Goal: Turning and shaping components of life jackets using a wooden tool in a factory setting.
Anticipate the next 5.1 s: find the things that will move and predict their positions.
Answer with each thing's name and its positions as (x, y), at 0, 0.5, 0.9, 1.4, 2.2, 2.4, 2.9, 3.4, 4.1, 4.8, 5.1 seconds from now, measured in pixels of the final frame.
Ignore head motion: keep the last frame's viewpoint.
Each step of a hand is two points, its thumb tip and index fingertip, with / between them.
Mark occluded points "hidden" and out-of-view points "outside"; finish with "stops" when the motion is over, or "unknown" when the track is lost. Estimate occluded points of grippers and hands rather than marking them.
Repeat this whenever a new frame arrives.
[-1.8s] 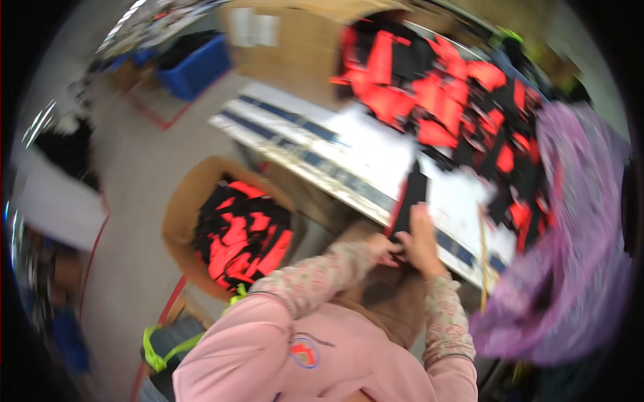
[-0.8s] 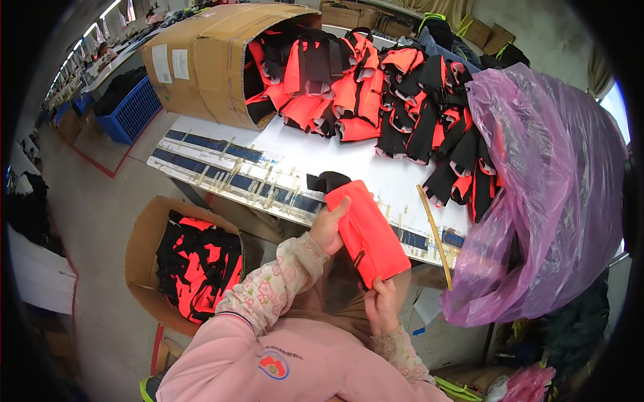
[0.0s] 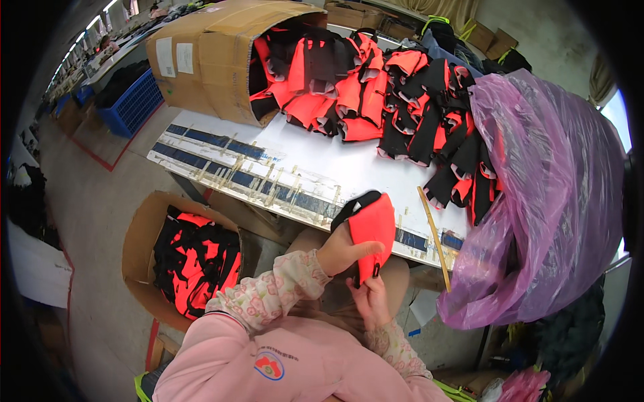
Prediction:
red and black zippered fabric pouch: (371, 233) (322, 195) (309, 170) (331, 189) (279, 193) (179, 209) hidden hidden hidden hidden hidden
red and black fabric pouch with strap: (360, 130) (360, 130) (360, 130) (360, 130) (360, 130) (360, 130) (360, 130) (355, 128) (329, 216) (359, 214) (341, 215)
wooden stick: (436, 237) (431, 230) (392, 252) (371, 263) (341, 241) (389, 217) (422, 211) stops
left hand: (377, 232)/(380, 212) (307, 169)/(314, 159) (282, 140)/(292, 131) (312, 157)/(317, 148) (254, 178)/(253, 157) (156, 197)/(155, 179) (249, 180)/(251, 177) (344, 133)/(337, 137) (295, 239)/(296, 243) (317, 239)/(323, 253) (324, 245)/(328, 238)
right hand: (367, 274)/(368, 264) (447, 271)/(451, 266) (420, 289)/(419, 287) (394, 291)/(390, 286) (382, 264)/(380, 262) (427, 248)/(427, 245) (483, 365)/(471, 373) (528, 315)/(524, 326) (363, 223)/(358, 217) (379, 168)/(373, 169) (356, 177)/(369, 185)

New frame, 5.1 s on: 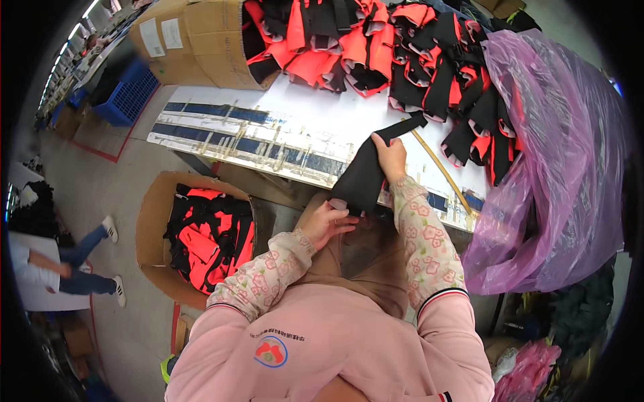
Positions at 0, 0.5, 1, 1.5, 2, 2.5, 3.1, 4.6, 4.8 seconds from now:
red and black fabric pouch with strap: (362, 177) (365, 176) (372, 174) (376, 176) (377, 174) (382, 174) (389, 182) (384, 162) (389, 170)
left hand: (346, 209)/(349, 202) (363, 203)/(366, 200) (361, 200)/(364, 197) (364, 204)/(369, 202) (367, 202)/(375, 203) (374, 199)/(379, 200) (386, 207)/(386, 202) (387, 193)/(395, 190) (387, 197)/(393, 195)
right hand: (375, 136)/(389, 144) (371, 138)/(391, 141) (371, 210)/(393, 172) (387, 218)/(392, 182) (387, 219)/(392, 183) (401, 207)/(395, 179) (386, 160)/(392, 139) (409, 87)/(414, 96) (415, 117)/(415, 116)

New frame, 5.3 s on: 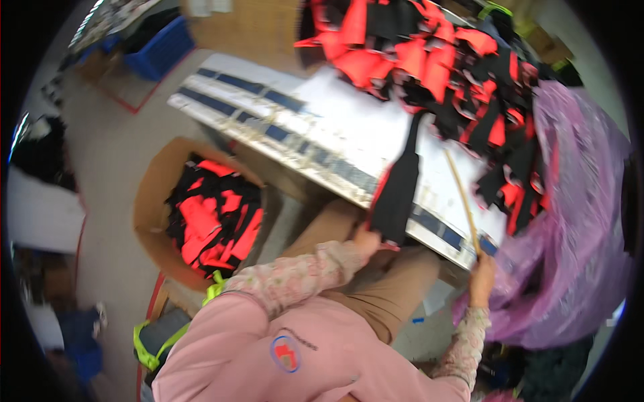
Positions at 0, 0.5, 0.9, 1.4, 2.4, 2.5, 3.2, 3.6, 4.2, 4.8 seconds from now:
red and black fabric pouch with strap: (395, 198) (407, 192) (417, 194) (400, 198) (397, 197) (395, 198) (414, 191) (411, 201) (424, 198) (414, 172)
wooden stick: (464, 201) (469, 191) (445, 228) (404, 282) (395, 246) (393, 247) (394, 274) (403, 248) (411, 252) (403, 236)
left hand: (381, 232)/(387, 222) (395, 218)/(398, 218) (404, 219)/(408, 219) (388, 229)/(393, 225) (395, 237)/(398, 235) (396, 238)/(399, 236) (407, 233)/(407, 225) (398, 238)/(405, 234) (415, 222)/(414, 228) (402, 198)/(406, 201)
right hand: (482, 262)/(483, 255) (482, 238)/(484, 228) (460, 281)/(460, 273) (411, 337)/(401, 339) (400, 254)/(392, 265) (399, 257)/(390, 268) (399, 290)/(392, 301) (402, 255)/(391, 262) (405, 248)/(394, 253) (411, 243)/(406, 245)

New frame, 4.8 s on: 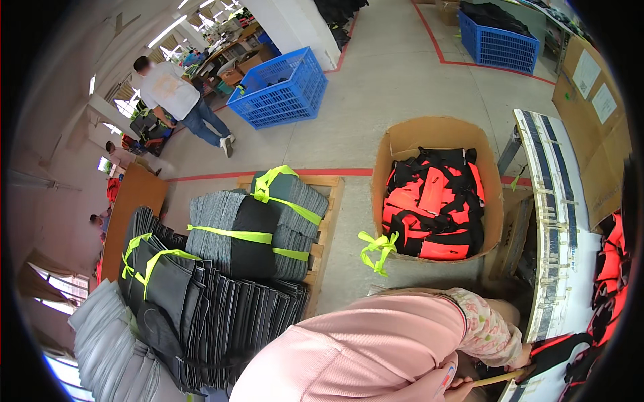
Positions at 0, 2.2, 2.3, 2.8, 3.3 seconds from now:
red and black fabric pouch with strap: (549, 354) (548, 348) (550, 344) (550, 341) (546, 338)
wooden stick: (500, 378) hidden hidden hidden outside
left hand: (527, 358)/(524, 362) (525, 358)/(529, 353) (526, 353)/(531, 345) (523, 352)/(526, 348) (521, 344)/(523, 345)
right hand: (494, 386)/(489, 384) outside outside (530, 338)/(533, 332) unknown

